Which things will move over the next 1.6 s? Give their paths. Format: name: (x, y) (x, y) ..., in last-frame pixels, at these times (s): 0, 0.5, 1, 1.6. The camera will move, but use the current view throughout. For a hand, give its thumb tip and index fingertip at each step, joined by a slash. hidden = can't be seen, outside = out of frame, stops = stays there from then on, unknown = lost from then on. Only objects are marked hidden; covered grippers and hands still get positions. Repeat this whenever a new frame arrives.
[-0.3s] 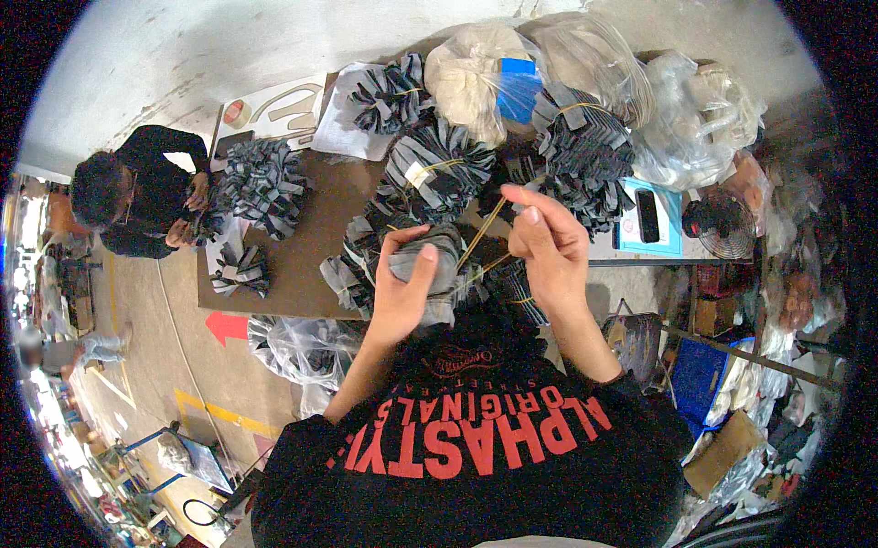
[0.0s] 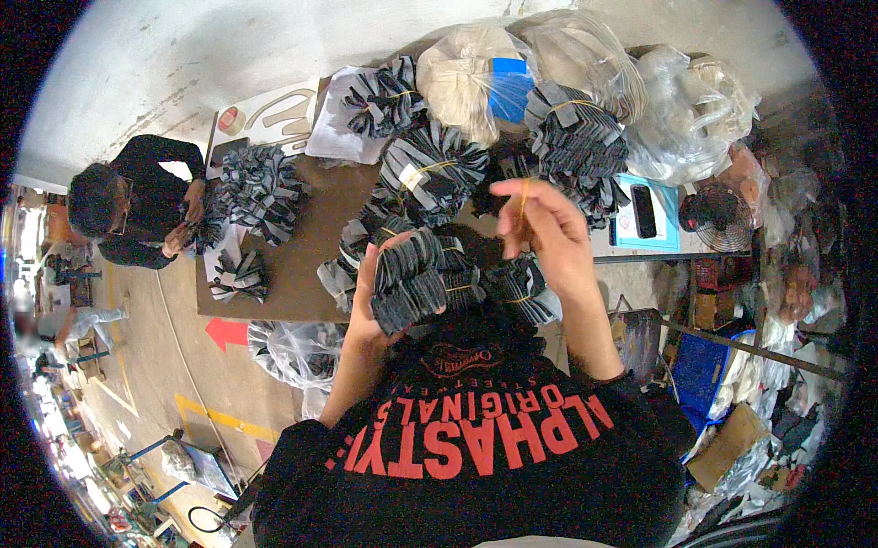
stack of grey and black fabric strips: (409, 279) (427, 267) (433, 263) (431, 252)
yellow rubber band: (523, 204) (458, 228) (458, 226) (450, 222)
left hand: (365, 245)/(412, 233) (411, 250)/(420, 232) (402, 245)/(418, 229) (398, 231)/(416, 225)
right hand: (523, 200)/(500, 190) (423, 300)/(443, 230) (420, 282)/(444, 220) (415, 275)/(444, 211)

